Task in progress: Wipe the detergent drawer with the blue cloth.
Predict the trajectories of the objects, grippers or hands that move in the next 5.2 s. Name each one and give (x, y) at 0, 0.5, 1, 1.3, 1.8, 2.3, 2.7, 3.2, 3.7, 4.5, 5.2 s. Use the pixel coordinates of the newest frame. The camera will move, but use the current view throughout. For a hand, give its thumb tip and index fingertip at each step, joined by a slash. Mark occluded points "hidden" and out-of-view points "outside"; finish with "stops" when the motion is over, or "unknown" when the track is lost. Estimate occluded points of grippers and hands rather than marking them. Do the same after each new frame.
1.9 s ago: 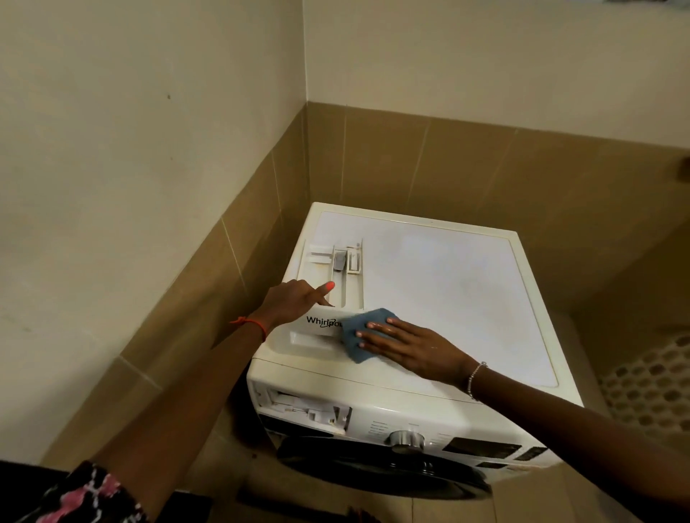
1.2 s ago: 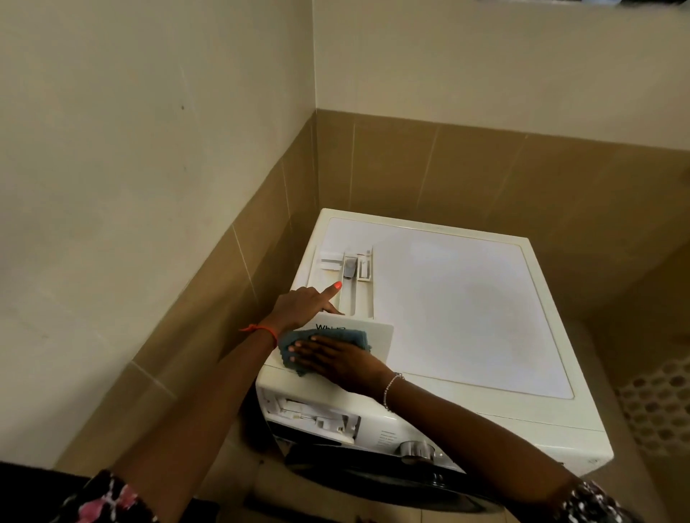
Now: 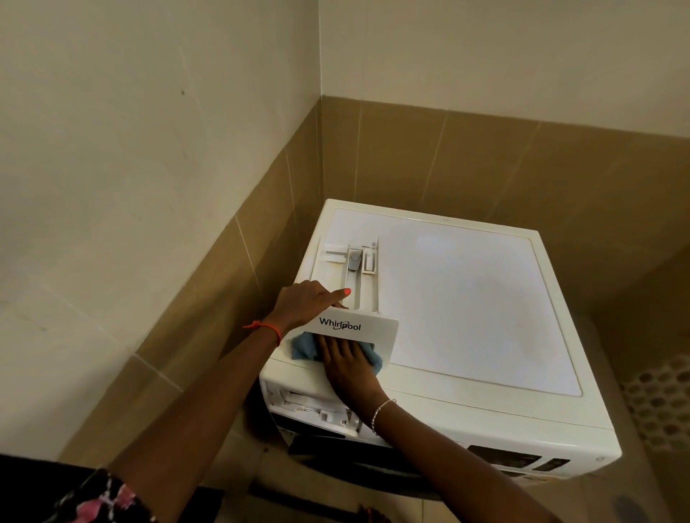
white detergent drawer: (345, 301) (346, 300) (364, 319) (367, 321) (362, 308) (383, 324) (377, 321) (377, 326) (370, 324) stops
blue cloth: (336, 350) (363, 361) (453, 393) (458, 358) (339, 302) (367, 323) (395, 330) (474, 327) (357, 288) (392, 309) (381, 274)
left hand: (346, 290)/(332, 314) (344, 292)/(335, 308) (342, 313)/(319, 311) (345, 280)/(335, 293) (319, 291)/(292, 294) (330, 293)/(312, 283) (334, 276)/(322, 262) (336, 272)/(331, 258) (334, 270)/(328, 259) (334, 272)/(327, 257) (337, 276)/(333, 259)
right hand: (329, 382)/(322, 338) (361, 380)/(349, 352) (464, 391)/(455, 388) (455, 359)/(448, 354) (326, 319)/(316, 294) (367, 365)/(343, 328) (420, 365)/(388, 336) (488, 328)/(484, 325) (358, 308)/(343, 298) (406, 313)/(405, 315) (383, 293)/(377, 282)

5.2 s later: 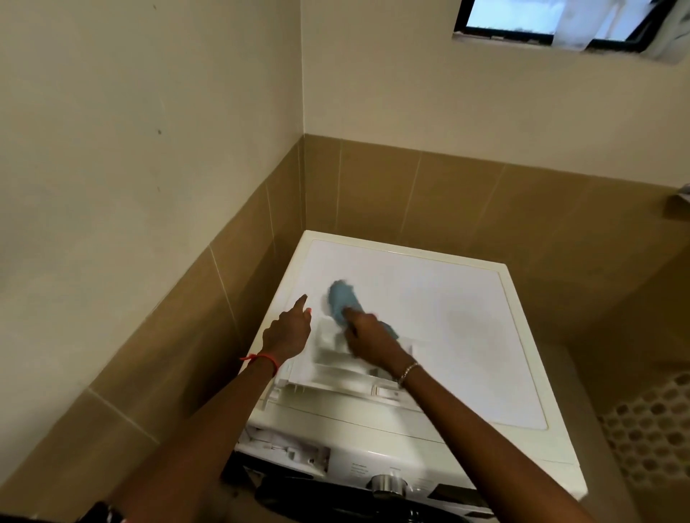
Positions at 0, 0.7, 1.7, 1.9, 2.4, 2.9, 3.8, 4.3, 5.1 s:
blue cloth: (349, 305) (324, 327) (395, 343) (419, 318) (322, 337) (320, 345) (414, 361) (323, 366) (358, 373)
right hand: (350, 325)/(346, 314) (320, 335)/(326, 318) (408, 341)/(400, 338) (428, 313)/(419, 310) (324, 348)/(321, 342) (322, 353)/(328, 355) (419, 365)/(412, 363) (328, 369)/(322, 354) (364, 386)/(362, 373)

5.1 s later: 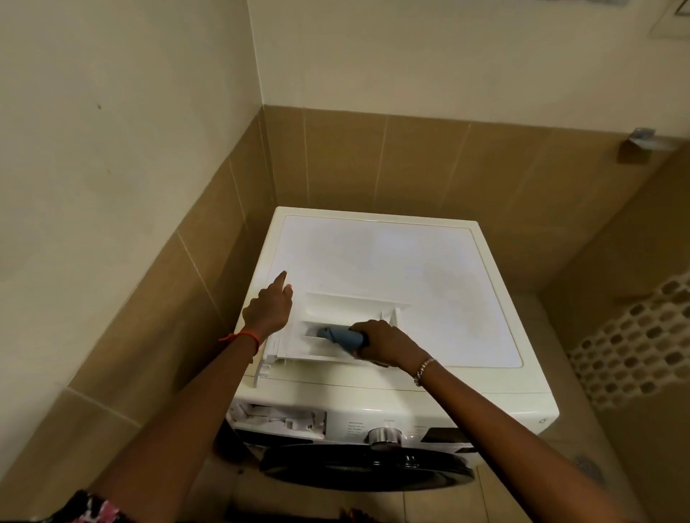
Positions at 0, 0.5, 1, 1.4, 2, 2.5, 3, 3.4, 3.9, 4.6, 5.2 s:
blue cloth: (345, 339) (326, 341) (324, 351) (352, 355) (453, 363) (453, 327) (336, 309) (315, 310) (382, 314) (421, 318) (366, 304)
left hand: (288, 282)/(283, 267) (288, 282)/(282, 269) (288, 283)/(283, 268) (288, 283)/(284, 268) (288, 284)/(283, 268) (296, 284)/(290, 253) (276, 331)/(264, 292) (266, 340)/(263, 310) (278, 345)/(266, 311) (290, 270)/(288, 289) (284, 377)/(278, 333)
right hand: (352, 349)/(349, 338) (331, 347)/(325, 330) (334, 371)/(308, 338) (377, 363)/(346, 340) (466, 360)/(457, 347) (459, 315)/(449, 309) (336, 313)/(313, 297) (285, 329)/(284, 307) (372, 326)/(376, 310) (402, 332)/(399, 297) (369, 310)/(356, 281)

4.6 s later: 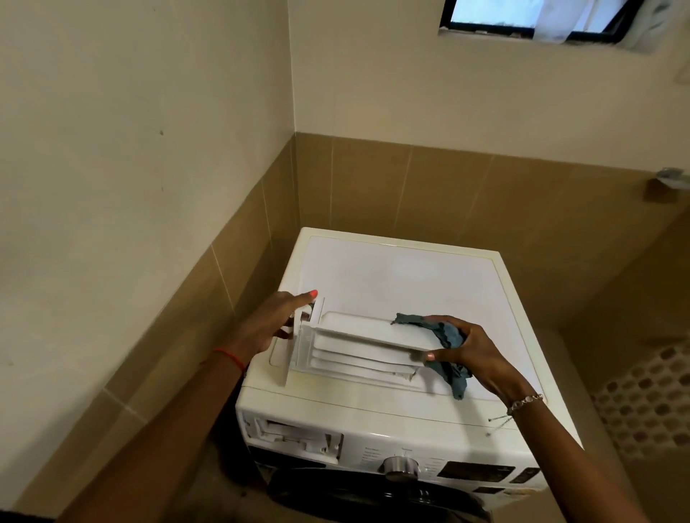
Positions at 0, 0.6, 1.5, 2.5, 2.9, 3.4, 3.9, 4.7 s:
white detergent drawer: (354, 345) (343, 355) (335, 360) (341, 360) (334, 361) (338, 369) (336, 366) (338, 359)
blue cloth: (444, 345) (389, 328) (337, 341) (394, 334) (339, 336) (412, 355) (299, 332) (355, 367)
left hand: (318, 290)/(313, 308) (305, 395)/(301, 351) (289, 319)/(282, 296) (287, 326)/(281, 296) (287, 334)/(282, 300) (288, 330)/(287, 303) (285, 304)/(293, 315) (294, 313)/(291, 305)
right hand: (425, 358)/(423, 323) (392, 334)/(380, 305) (317, 340)/(326, 333) (396, 306)/(393, 318) (331, 320)/(337, 332) (402, 334)/(405, 353) (295, 314)/(297, 314) (359, 394)/(355, 363)

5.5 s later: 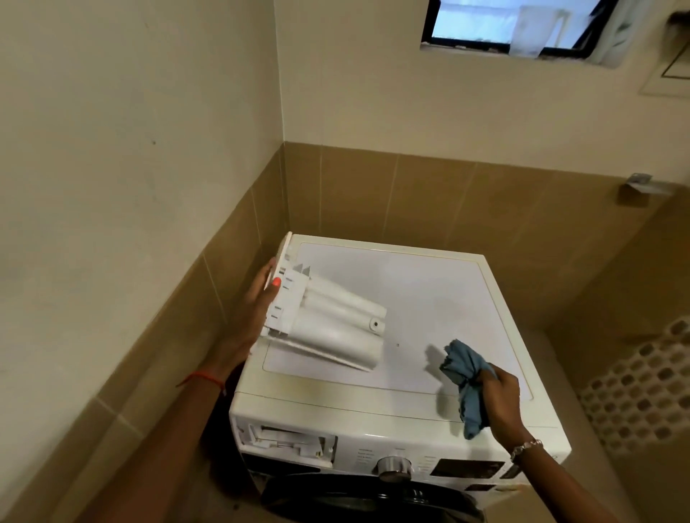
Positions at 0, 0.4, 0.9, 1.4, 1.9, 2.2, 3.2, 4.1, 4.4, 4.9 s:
white detergent drawer: (318, 315) (312, 280) (316, 333) (327, 349) stops
blue cloth: (468, 383) (460, 379) (433, 369) (427, 381) (424, 363) (406, 335) (383, 322) (374, 264) (373, 254) (359, 248)
left hand: (279, 280)/(278, 260) (325, 306)/(320, 267) (325, 382)/(332, 339) (320, 411)/(337, 378) (322, 419)/(324, 372) (355, 367)/(352, 383) (348, 319)/(349, 322) (323, 256)/(336, 245) (316, 244)/(327, 244) (306, 226)/(327, 225)
right hand: (482, 376)/(472, 380) (467, 382)/(462, 373) (437, 367)/(432, 354) (436, 378)/(425, 361) (437, 362)/(418, 341) (413, 332)/(391, 312) (406, 293)/(396, 317) (418, 250)/(403, 218) (424, 239)/(408, 219) (418, 236)/(415, 212)

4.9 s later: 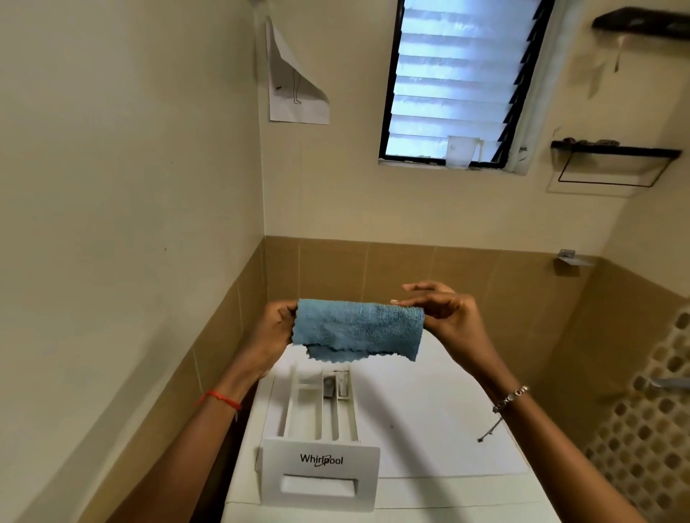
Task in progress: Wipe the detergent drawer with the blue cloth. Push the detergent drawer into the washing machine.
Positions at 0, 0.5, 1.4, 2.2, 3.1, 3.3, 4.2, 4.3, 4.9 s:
blue cloth: (357, 330) (343, 355) outside hidden hidden hidden hidden hidden hidden
left hand: (308, 314)/(328, 312) (295, 329)/(316, 334) outside unknown
right hand: (405, 316)/(400, 296) (403, 340)/(391, 336) outside unknown

